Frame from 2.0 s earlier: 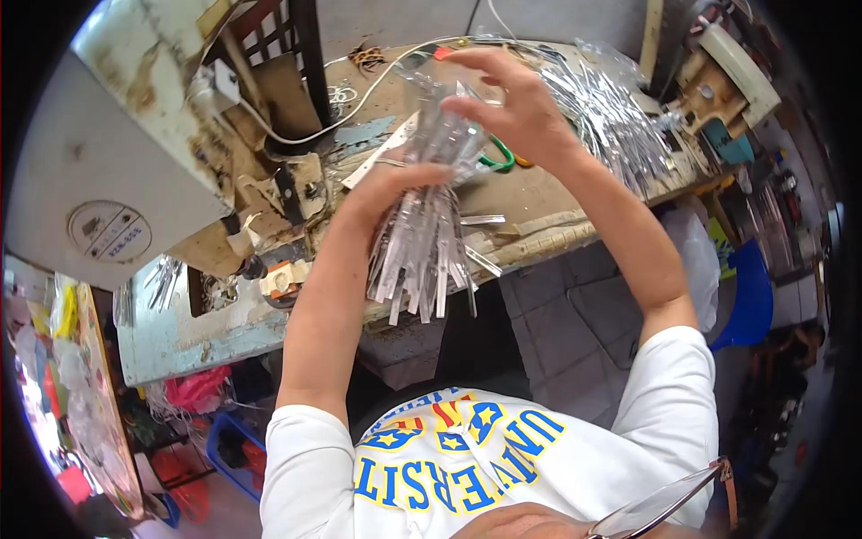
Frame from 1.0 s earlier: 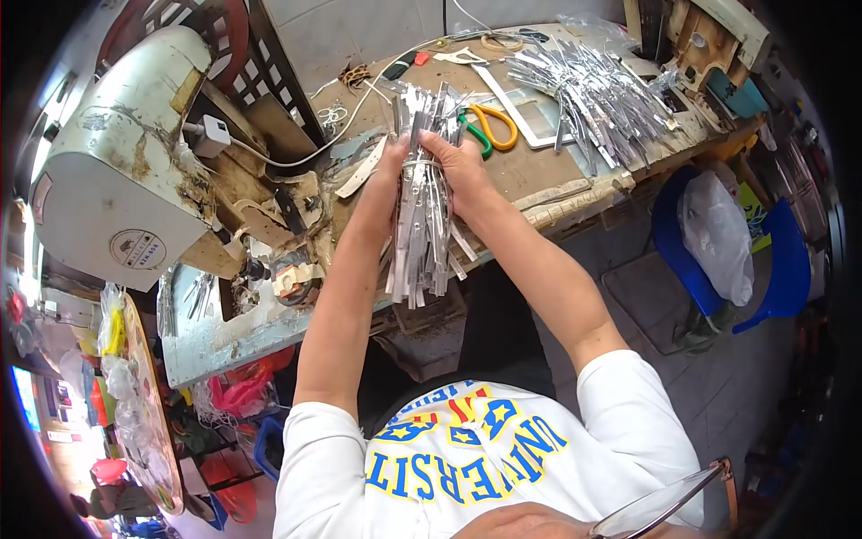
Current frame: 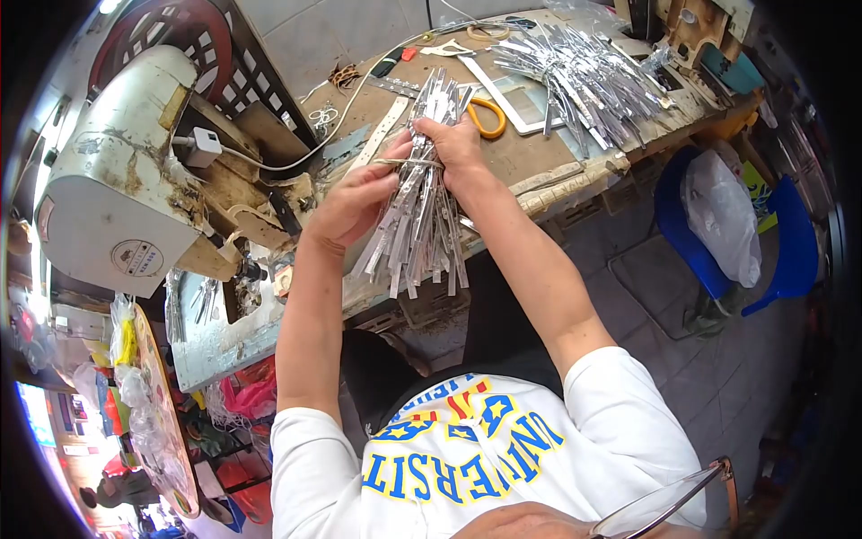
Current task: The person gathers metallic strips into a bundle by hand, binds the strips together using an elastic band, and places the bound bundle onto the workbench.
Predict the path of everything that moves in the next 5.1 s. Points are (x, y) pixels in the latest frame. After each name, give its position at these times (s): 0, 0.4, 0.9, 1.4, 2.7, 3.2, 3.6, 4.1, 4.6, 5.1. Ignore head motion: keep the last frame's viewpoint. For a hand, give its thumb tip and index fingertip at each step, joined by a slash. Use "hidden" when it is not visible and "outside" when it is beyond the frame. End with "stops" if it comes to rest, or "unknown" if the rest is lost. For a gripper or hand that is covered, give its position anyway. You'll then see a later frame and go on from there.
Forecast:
large bundle of metallic strips: (423, 178) (417, 181) (368, 187) (390, 187) (390, 194) stops
left hand: (398, 169)/(415, 142) (390, 171)/(371, 156) (345, 169)/(368, 163) (372, 173)/(396, 166) (376, 179)/(399, 172) (374, 175)/(394, 173) (374, 175)/(394, 173) (378, 177)/(396, 173) (374, 178)/(403, 173) (374, 179)/(393, 172)
right hand: (417, 120)/(431, 108) (409, 121)/(432, 109) (390, 151)/(384, 136) (404, 176)/(405, 167) (407, 171)/(408, 161) (408, 171)/(408, 165) (410, 175)/(404, 167) (409, 172)/(408, 169) (403, 173)/(403, 169) (407, 174)/(411, 165)

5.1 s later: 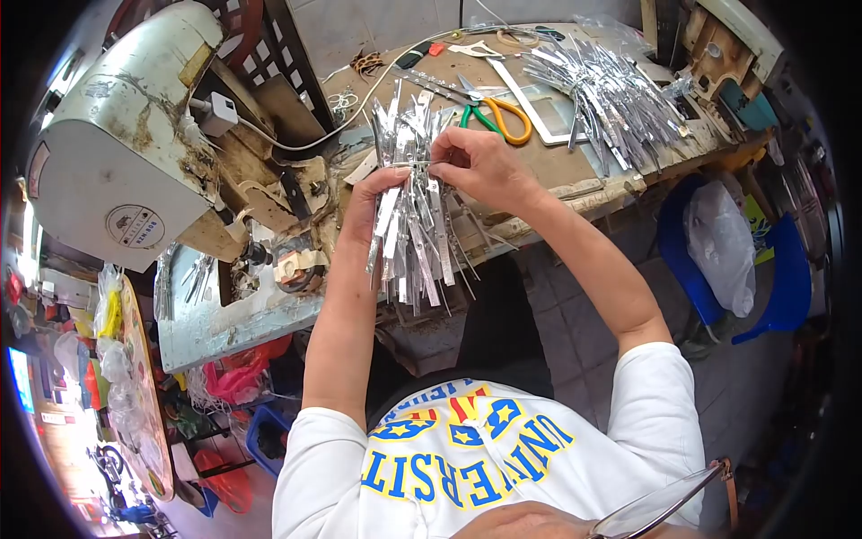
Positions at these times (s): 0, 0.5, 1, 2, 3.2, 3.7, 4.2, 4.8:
large bundle of metallic strips: (411, 189) (404, 184) (424, 186) (591, 107) hidden hidden hidden hidden
left hand: (400, 170)/(421, 166) (388, 167)/(407, 163) (401, 163)/(423, 156) (597, 93)/(550, 73) (349, 378)/(354, 337) (295, 349)/(281, 342) (285, 350)/(279, 345) (194, 292)/(182, 282)
right hand: (436, 169)/(440, 161) (440, 183)/(444, 173) (450, 188)/(450, 165) (581, 135)/(597, 99) (533, 180)/(534, 149) (494, 202)/(495, 179) (501, 201)/(496, 177) (501, 207)/(494, 190)

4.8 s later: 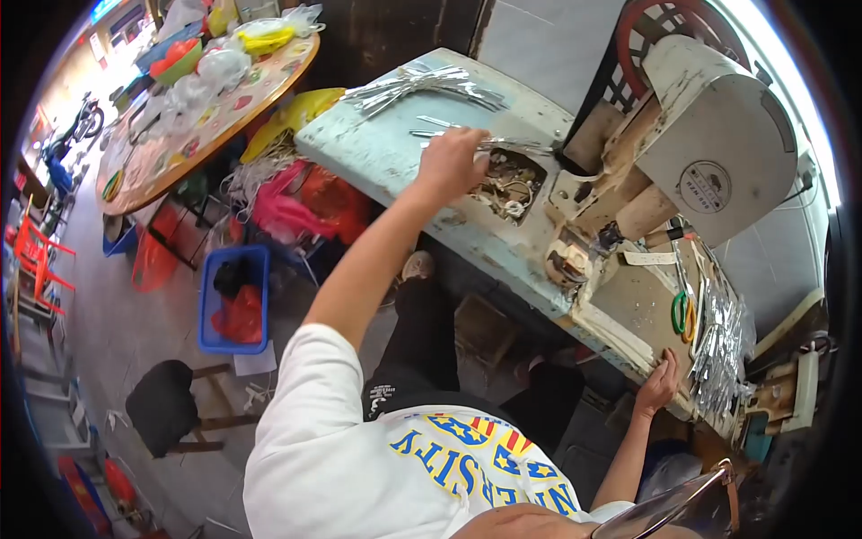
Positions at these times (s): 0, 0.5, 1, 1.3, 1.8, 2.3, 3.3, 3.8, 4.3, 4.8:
medium bundle of metallic strips: (422, 84) (422, 84) (422, 84) (444, 90) (457, 137) (457, 137) (441, 80) (340, 113) (343, 200) (553, 363)
small bundle of metallic strips: (478, 139) (471, 152) (477, 180) (477, 180) (477, 180) (477, 180) (477, 180) (471, 177) (461, 131) (461, 131)
small bundle of metallic strips: hidden hidden hidden (429, 66) (457, 88) (459, 110) (453, 115) stops
left hand: (487, 159)/(483, 136) (483, 157)/(480, 147) (415, 95)/(410, 79) (441, 101)/(439, 83) (449, 83)/(459, 68) (453, 115)/(451, 105) (453, 70)/(455, 72) (326, 79)/(356, 79) (329, 171)/(369, 155) (548, 392)/(570, 363)
right hand: (666, 363)/(668, 351) (665, 364)/(667, 351) (667, 361)/(669, 350) (667, 362)/(668, 349) (667, 360)/(669, 346) (669, 360)/(669, 347) (518, 226)/(514, 204) (484, 174)/(479, 165) (499, 207)/(499, 190) (601, 375)/(607, 372)

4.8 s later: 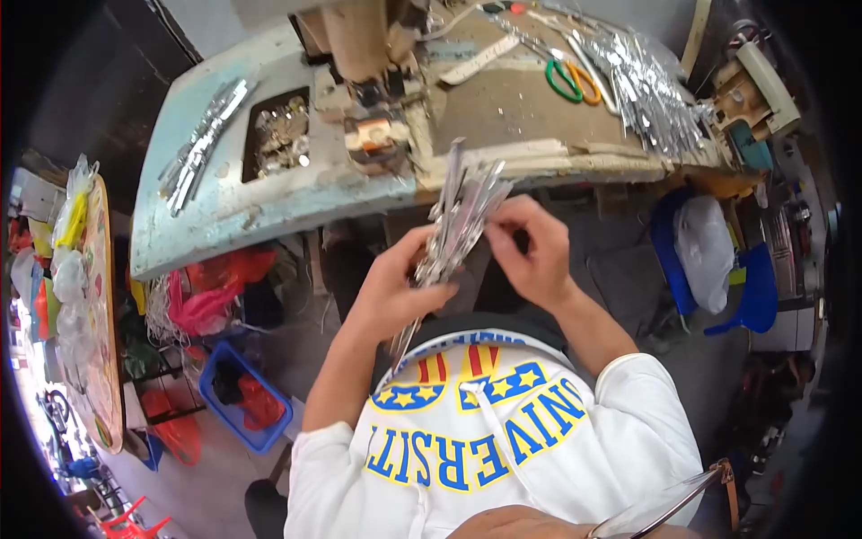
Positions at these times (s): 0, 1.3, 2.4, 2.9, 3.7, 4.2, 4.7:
medium bundle of metallic strips: (444, 249) (447, 275) (446, 282) (435, 278) (442, 292) (431, 291) (439, 278)
thin elastic band: (438, 256) (462, 267) (454, 271) (465, 268) (475, 257) (470, 276) (462, 273)
left hand: (450, 292)/(451, 241) (461, 280)/(456, 267) (457, 288)/(448, 265) (446, 282)/(445, 271) (447, 299)/(449, 282) (437, 298)/(436, 282) (444, 291)/(448, 272)
right hand: (492, 229)/(495, 221) (477, 272)/(472, 272) (464, 271)/(465, 265) (483, 274)/(476, 276) (484, 240)/(490, 240) (493, 285)/(493, 281) (480, 264)/(475, 262)

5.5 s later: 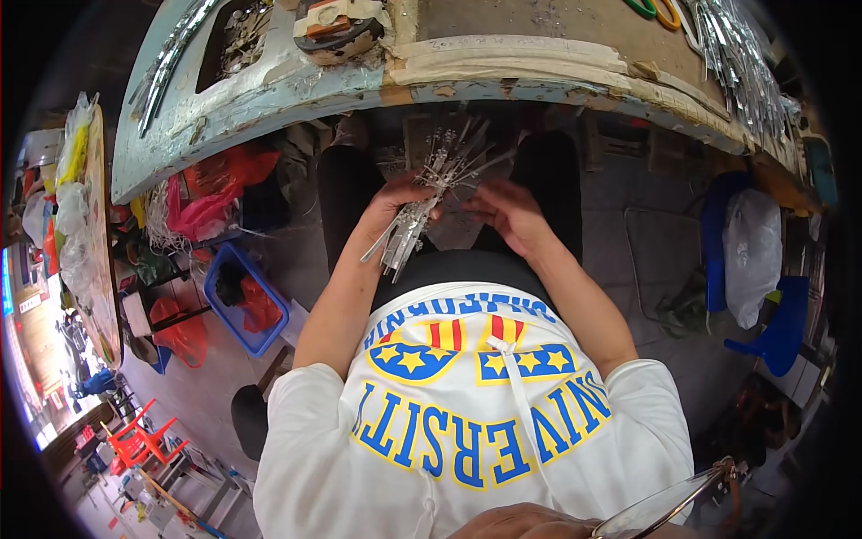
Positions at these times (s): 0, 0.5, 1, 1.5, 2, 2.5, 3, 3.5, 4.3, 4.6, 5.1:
medium bundle of metallic strips: (424, 199) (436, 190) (436, 186) (419, 190) (438, 211) (417, 205) (421, 206) (433, 203) (444, 221) (433, 201) (425, 214)
thin elastic band: (448, 193) (443, 178) (442, 181) (462, 196) (487, 177) (459, 196) (455, 199) (441, 192) (486, 169) (468, 223) (493, 168)
left hand: (429, 193)/(442, 177) (447, 204)/(447, 174) (447, 202)/(445, 174) (426, 189)/(434, 181) (440, 222)/(443, 199) (419, 196)/(433, 176) (425, 192)/(440, 183) (446, 207)/(448, 182) (441, 238)/(451, 193) (439, 228)/(451, 193) (437, 229)/(444, 204)
right hand: (484, 191)/(478, 195) (459, 187)/(460, 177) (456, 191)/(458, 183) (486, 218)/(481, 206) (511, 153)/(519, 155) (474, 218)/(477, 220) (471, 219)/(470, 203) (457, 201)/(462, 192) (509, 146)/(509, 156) (480, 205)/(483, 210) (519, 151)/(515, 148)

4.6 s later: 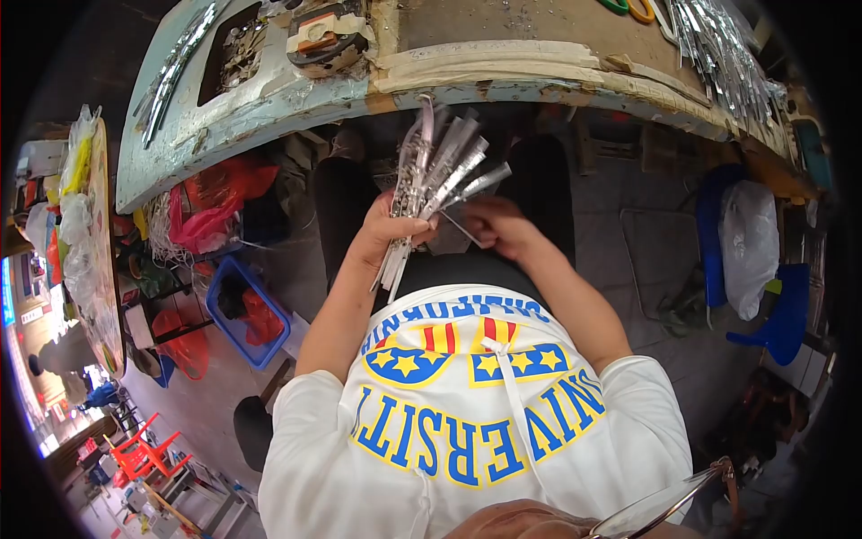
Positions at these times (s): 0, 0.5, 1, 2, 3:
medium bundle of metallic strips: (420, 202) (412, 215) (479, 297) (238, 32) (215, 57)
thin elastic band: (458, 225) (480, 171) (502, 95) hidden outside
left hand: (426, 228)/(437, 195) (424, 227)/(431, 205) (474, 335)/(499, 296) (233, 66)/(225, 37) (199, 58)/(203, 52)
right hand: (468, 207)/(472, 212) (504, 152)/(500, 151) (488, 144)/(485, 142) unknown

